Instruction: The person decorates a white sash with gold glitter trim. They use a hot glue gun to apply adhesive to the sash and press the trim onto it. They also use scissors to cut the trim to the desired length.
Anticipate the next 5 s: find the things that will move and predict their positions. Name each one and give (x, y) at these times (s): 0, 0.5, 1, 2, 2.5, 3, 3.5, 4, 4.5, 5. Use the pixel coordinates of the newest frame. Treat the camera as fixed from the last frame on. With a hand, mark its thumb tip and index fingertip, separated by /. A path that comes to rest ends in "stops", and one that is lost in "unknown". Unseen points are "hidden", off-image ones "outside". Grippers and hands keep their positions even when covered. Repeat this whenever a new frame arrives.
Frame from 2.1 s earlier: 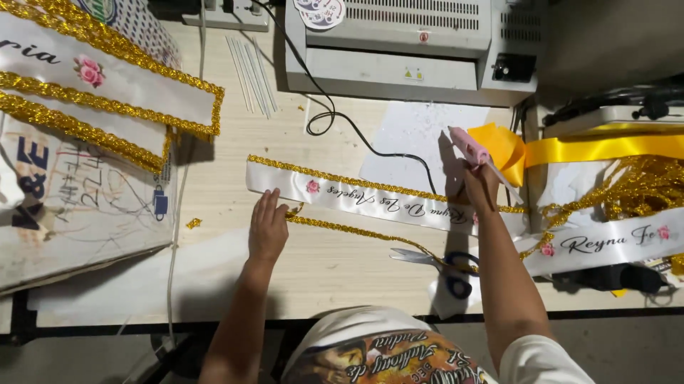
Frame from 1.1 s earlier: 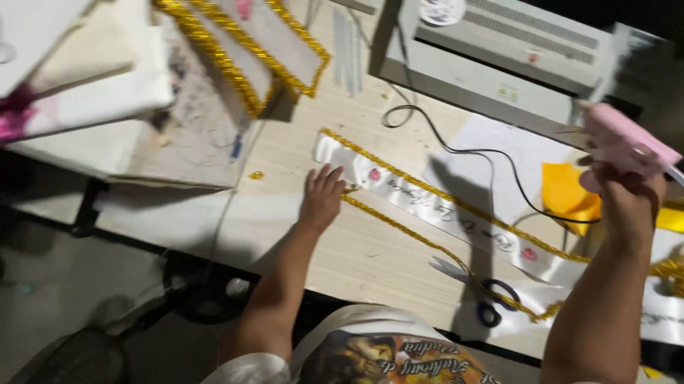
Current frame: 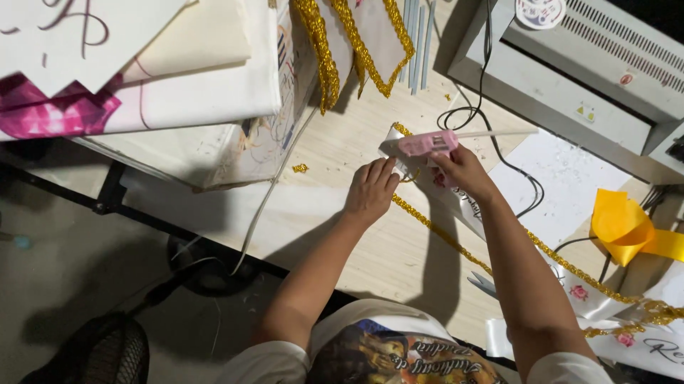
pink hot glue gun: (430, 145) (423, 143) (427, 143) (431, 147) (426, 138) (423, 137) (424, 137) (430, 140) (439, 148) (447, 158)
gold glitter trim strand: (438, 231) (405, 221) (407, 226) stops
left hand: (391, 183)/(393, 175) (359, 191)/(348, 191) (386, 133)/(379, 117) (394, 138)/(384, 117) stops
right hand: (436, 153)/(433, 151) (428, 153)/(428, 154) (429, 154)/(431, 156) (437, 157)/(434, 159) (429, 149)/(433, 154) (424, 148)/(430, 152) (423, 148)/(430, 154) (429, 151)/(434, 156) (437, 159)/(442, 163) (446, 167)/(451, 176)

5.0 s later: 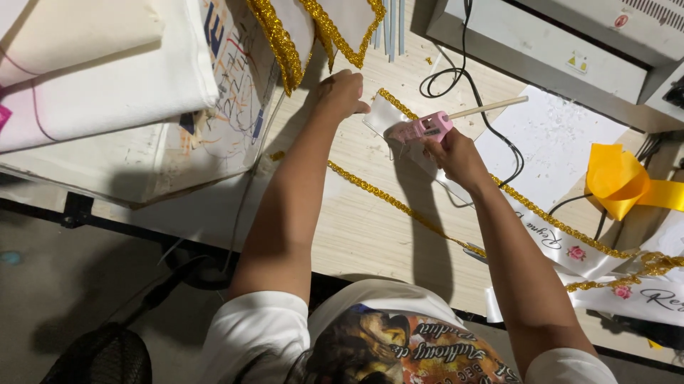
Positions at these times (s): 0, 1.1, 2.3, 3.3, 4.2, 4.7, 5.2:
pink hot glue gun: (423, 130) (434, 144) (580, 150) stops
gold glitter trim strand: (395, 205) (395, 205) (395, 205) (395, 205) (406, 198) (417, 207) (419, 220)
left hand: (365, 113)/(355, 96) (363, 111)/(351, 96) (374, 144)/(366, 133) (284, 154)/(286, 149) (328, 152)/(332, 153) (360, 136)/(362, 134) (288, 144)/(289, 144)
right hand: (424, 140)/(432, 149) (433, 156)/(442, 158) (553, 170)/(574, 163) (446, 184)/(455, 173) (349, 168)/(349, 157) (403, 167)/(399, 164) (404, 185)/(400, 185)

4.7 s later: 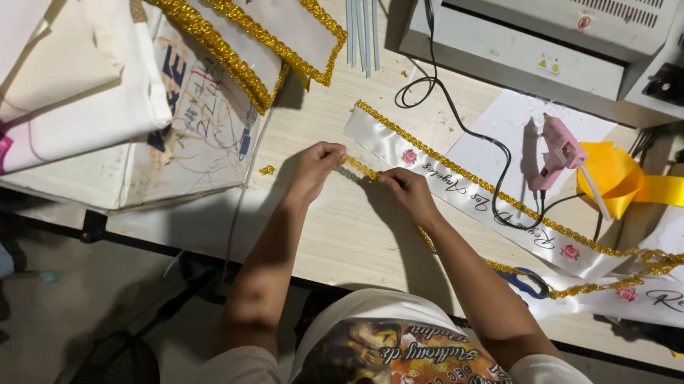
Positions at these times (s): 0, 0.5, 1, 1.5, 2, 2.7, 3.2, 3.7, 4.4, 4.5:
gold glitter trim strand: (411, 217) (415, 229) (419, 234) (417, 241) (414, 238) (413, 233) (406, 206) (383, 170) stops
left hand: (342, 153)/(345, 151) (277, 166)/(279, 166) (286, 162)/(281, 162) (284, 174)/(281, 174) (340, 177)/(353, 188) (341, 159)/(336, 147) (335, 153)/(332, 149) (346, 136)/(342, 130) (343, 129)/(340, 125) (339, 128)/(338, 124)
right hand: (384, 179)/(382, 176) (386, 196)/(384, 196) (393, 200)/(389, 198) (385, 201)/(383, 201) (368, 192)/(366, 192) (383, 190)/(380, 190) (388, 178)/(391, 177) (393, 166)/(398, 166) stops

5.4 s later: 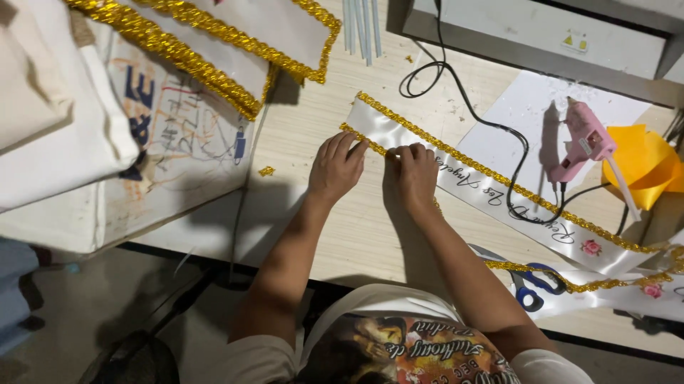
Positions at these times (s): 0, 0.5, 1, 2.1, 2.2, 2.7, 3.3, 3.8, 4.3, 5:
gold glitter trim strand: (383, 151) (383, 149) (375, 147) (431, 200) (431, 201) (430, 204) (431, 205) (431, 210) stops
left hand: (361, 154)/(364, 139) (360, 156)/(362, 137) (360, 155)/(361, 137) (360, 154)/(360, 138) (360, 154)/(360, 139) (360, 155)/(361, 138) (353, 150)/(350, 138) (353, 149)/(351, 134) (353, 139)/(350, 141) (353, 161)/(358, 146)
right hand: (392, 159)/(393, 152) (398, 168)/(392, 151) (396, 167)/(384, 147) (388, 183)/(386, 159) (388, 182)/(386, 160) (376, 173)/(378, 148) (385, 173)/(382, 148) (385, 181)/(383, 155) stops

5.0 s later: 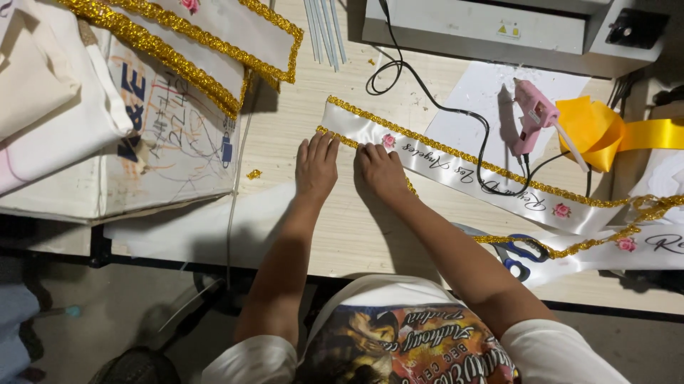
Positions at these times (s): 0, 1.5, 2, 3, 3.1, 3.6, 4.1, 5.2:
gold glitter trim strand: (410, 188) (412, 194) (400, 176) (381, 189) (394, 189) (447, 209) (437, 205) (440, 230)
left hand: (332, 151)/(335, 136) (333, 152)/(335, 138) (325, 136)/(320, 127) (334, 152)/(343, 155) (321, 147)/(329, 153) (328, 145)/(331, 155) (338, 162)/(318, 145) (397, 226)/(399, 223)
right hand: (367, 165)/(363, 145) (367, 173)/(364, 156) (410, 192)/(415, 185) (383, 195)/(386, 190) (439, 198)/(430, 200) (605, 259)/(613, 263) (374, 257)/(379, 263) (570, 205)/(572, 187)

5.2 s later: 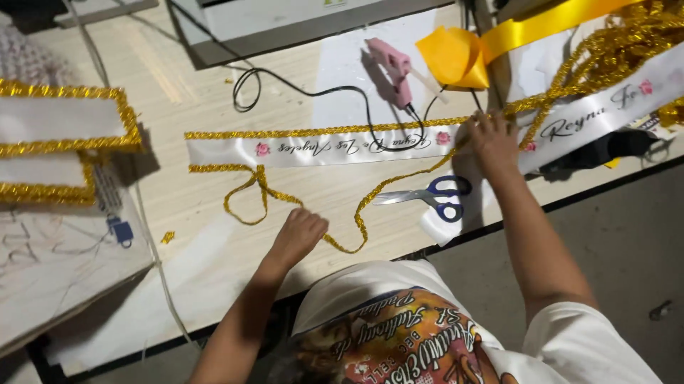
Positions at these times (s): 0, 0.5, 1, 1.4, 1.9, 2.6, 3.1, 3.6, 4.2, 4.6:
pink hot glue gun: (393, 68) (393, 68) (393, 68) (393, 68) (385, 58) (340, 75) (293, 138) (275, 140) (262, 142) (262, 141)
gold glitter trim strand: (359, 219) (351, 215) (334, 213) (332, 213) (321, 212) (301, 231) (295, 228) (293, 221) stops
left hand: (323, 230)/(323, 226) (315, 231)/(305, 226) (320, 243)/(315, 234) (285, 181)/(268, 170) (279, 236)/(275, 236) (252, 179)/(242, 169) (245, 172)/(235, 169) (231, 164)/(225, 165) stops
right hand: (477, 140)/(470, 123) (441, 196)/(444, 195) (429, 229)/(423, 215) (415, 120)/(429, 107) (391, 73)/(397, 58) (347, 97)/(341, 86) (302, 144)/(308, 148) (281, 149)/(283, 147) (267, 148)/(277, 148) (267, 148)/(279, 149)

